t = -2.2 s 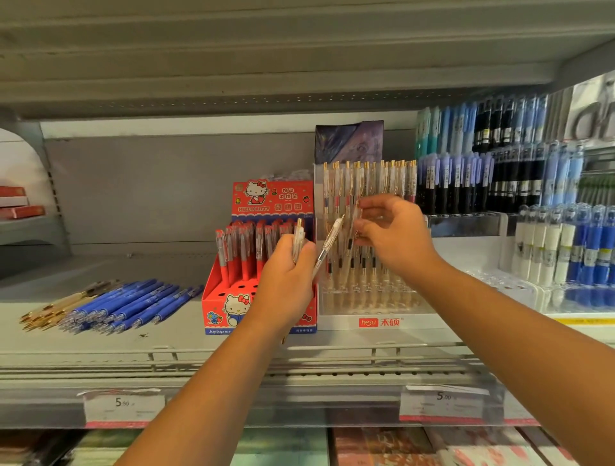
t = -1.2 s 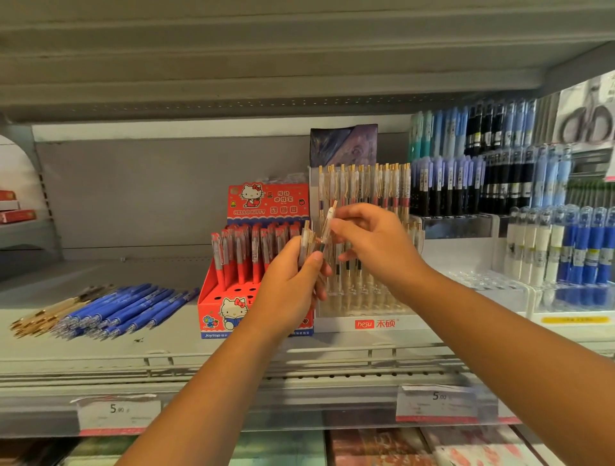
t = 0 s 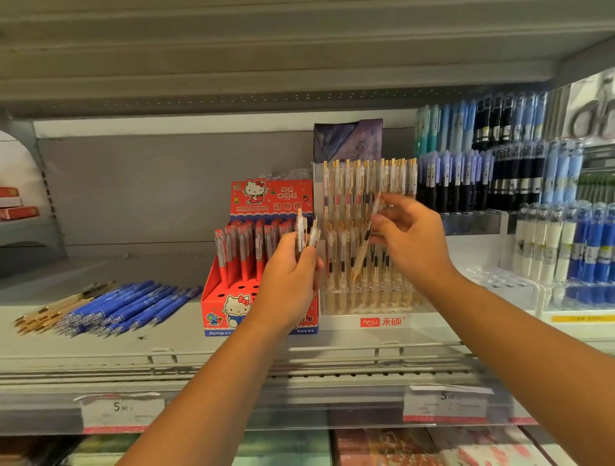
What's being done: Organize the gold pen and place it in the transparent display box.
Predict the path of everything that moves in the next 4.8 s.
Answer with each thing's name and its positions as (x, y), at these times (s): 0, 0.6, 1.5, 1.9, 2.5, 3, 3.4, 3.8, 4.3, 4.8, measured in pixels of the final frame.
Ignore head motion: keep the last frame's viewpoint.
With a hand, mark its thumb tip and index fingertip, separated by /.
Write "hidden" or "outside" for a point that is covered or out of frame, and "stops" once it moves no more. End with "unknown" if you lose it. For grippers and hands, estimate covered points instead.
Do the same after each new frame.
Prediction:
clear gold pen: (366, 240) (357, 262) hidden hidden hidden hidden hidden hidden hidden hidden
clear gold pen: (312, 245) (323, 246) (369, 251) (383, 239) (366, 257) hidden hidden hidden hidden hidden
clear gold pen: (300, 240) (307, 243) (322, 263) (328, 271) (330, 272) (337, 275) (370, 252) (400, 237) (387, 245) (380, 263)
left hand: (310, 244)/(323, 246) (319, 241)/(327, 233) (334, 253)/(346, 241) (340, 261)/(331, 239) (342, 263)/(332, 236) (353, 270)/(340, 235) (391, 262)/(370, 229) (369, 274)/(371, 210) stops
right hand: (375, 216)/(379, 191) (351, 246)/(355, 225) (378, 220)/(385, 204) (393, 210)/(395, 194) (363, 233)/(365, 220) (367, 229)/(377, 214) (370, 236)/(379, 217) (409, 214)/(419, 194) (390, 226)/(396, 203) (378, 247)/(384, 231)

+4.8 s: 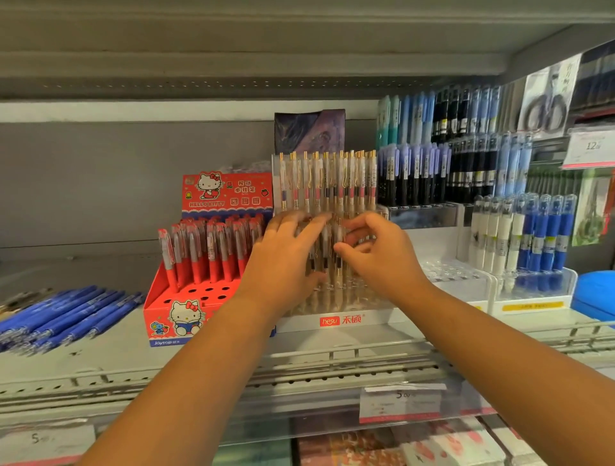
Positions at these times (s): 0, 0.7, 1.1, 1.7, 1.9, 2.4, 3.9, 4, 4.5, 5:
bunch of clear gold pens: (17, 304) (17, 304) (17, 304) (17, 304) (17, 304) (6, 328) outside outside outside (112, 298)
clear gold pen: hidden hidden hidden hidden hidden hidden (30, 268) (30, 256) (5, 236) (234, 300)
left hand: (324, 273)/(325, 209) (211, 302)/(206, 271) outside outside (28, 313)/outside (27, 320)/outside outside outside outside (114, 309)/(126, 243)
right hand: (336, 243)/(343, 227) (286, 286)/(277, 269) (84, 322)/(91, 306) (4, 295)/(9, 299) (25, 300)/(18, 309) (17, 310)/(41, 311) (35, 252)/(24, 263) (25, 247)/(28, 256) outside/(10, 216) (214, 271)/(268, 227)

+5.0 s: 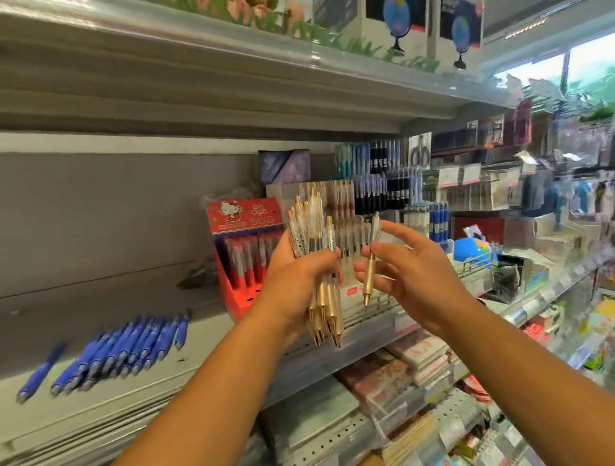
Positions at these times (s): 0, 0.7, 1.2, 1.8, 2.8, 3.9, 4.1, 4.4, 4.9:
bunch of clear gold pens: (317, 269) (341, 229) (343, 246) (342, 253) (347, 254) (353, 253) (354, 252) (357, 253) (352, 255)
clear gold pen: (371, 259) (374, 223) (358, 236) (358, 248) hidden hidden hidden hidden hidden
left hand: (339, 268)/(336, 235) (357, 228)/(341, 209) (355, 241)/(339, 220) (351, 246)/(340, 224) (359, 246)/(346, 224) (361, 244)/(355, 225) (364, 243)/(358, 223) (373, 245)/(361, 223) (365, 247)/(357, 229)
right hand: (371, 244)/(375, 223) (375, 216)/(383, 194) (356, 230)/(357, 206) (352, 248)/(350, 225) (358, 233)/(353, 230) (355, 234)/(358, 225) (364, 223)/(362, 211) (357, 228)/(346, 214) (366, 224)/(364, 214)

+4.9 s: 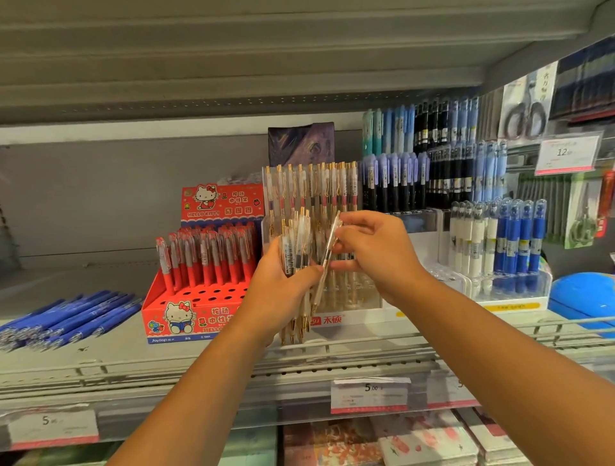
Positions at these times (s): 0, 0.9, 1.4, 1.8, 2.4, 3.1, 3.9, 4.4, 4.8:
bunch of clear gold pens: (297, 274) (294, 274) (296, 274) (298, 274) (291, 274) (289, 275) (286, 273) (253, 274) (218, 275)
clear gold pen: (327, 261) (361, 258) hidden hidden hidden hidden hidden hidden hidden
clear gold pen: hidden hidden hidden (313, 252) (367, 232) (369, 259) hidden hidden hidden
clear gold pen: hidden hidden hidden hidden hidden hidden (299, 263) (284, 265) (287, 246)
left hand: (321, 265)/(315, 236) (322, 254)/(303, 228) (331, 264)/(316, 232) (331, 258)/(318, 231) (309, 249)/(310, 237) (307, 245)/(306, 230) (304, 246)/(303, 226) (273, 242)/(271, 229) (232, 239)/(234, 234)
right hand: (338, 230)/(336, 215) (359, 238)/(356, 230) (317, 234)/(316, 209) (312, 243)/(306, 232) (369, 214)/(382, 192) (358, 240)/(371, 229) (306, 239)/(297, 229) (287, 233)/(284, 230) (288, 216)/(297, 199)

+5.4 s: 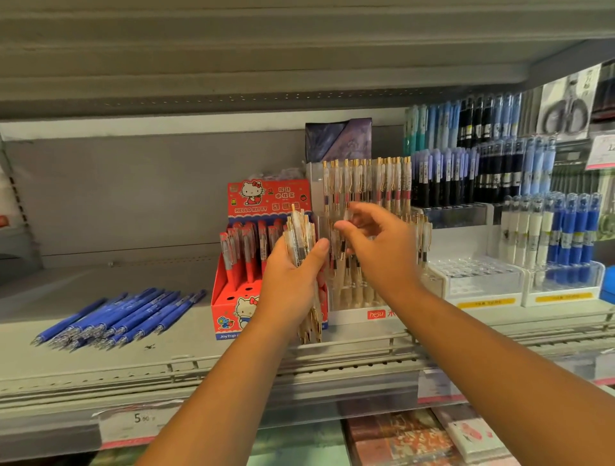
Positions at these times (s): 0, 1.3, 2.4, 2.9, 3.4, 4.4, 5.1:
clear gold pen: hidden (336, 267) (353, 260) hidden hidden hidden hidden
clear gold pen: hidden hidden hidden (332, 266) (344, 258) (364, 261) hidden
left hand: (324, 237)/(321, 232) (338, 239)/(336, 227) (316, 240)/(319, 234) (332, 243)/(330, 231) (319, 240)/(318, 231) (326, 239)/(330, 232) (333, 245)/(330, 230)
right hand: (337, 222)/(346, 202) (341, 240)/(336, 238) (350, 237)/(348, 230) (340, 230)/(333, 226) (358, 221)/(347, 219) (363, 238)/(358, 224) (334, 262)/(324, 234)

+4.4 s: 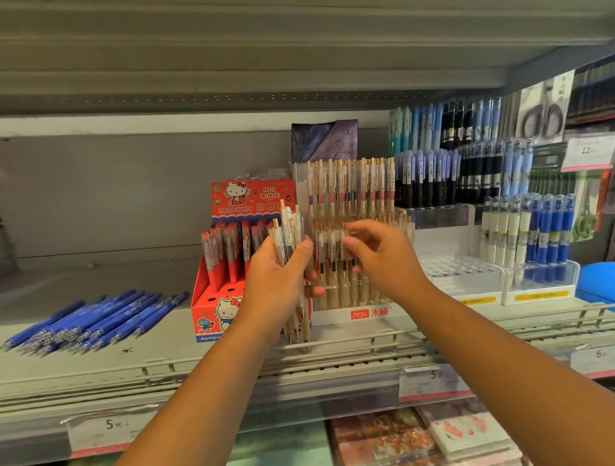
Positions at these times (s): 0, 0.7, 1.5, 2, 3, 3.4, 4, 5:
bunch of clear gold pens: (292, 271) (293, 271) (287, 270) (290, 272) (302, 272) (295, 269) (307, 258) (327, 265)
clear gold pen: hidden (310, 271) (373, 239) (355, 259) hidden hidden hidden hidden
clear gold pen: hidden hidden hidden hidden (321, 259) (360, 240) (384, 239) hidden
left hand: (308, 238)/(312, 232) (314, 244)/(311, 229) (305, 239)/(305, 239) (308, 237)/(309, 243) (315, 243)/(325, 230) (304, 241)/(313, 235) (316, 231)/(322, 223) (341, 240)/(349, 229)
right hand: (346, 238)/(341, 224) (316, 262)/(306, 233) (382, 212)/(388, 194) (352, 235)/(352, 217) (324, 224)/(324, 207) (362, 209)/(371, 193) (379, 208)/(392, 197) (356, 235)/(352, 213)

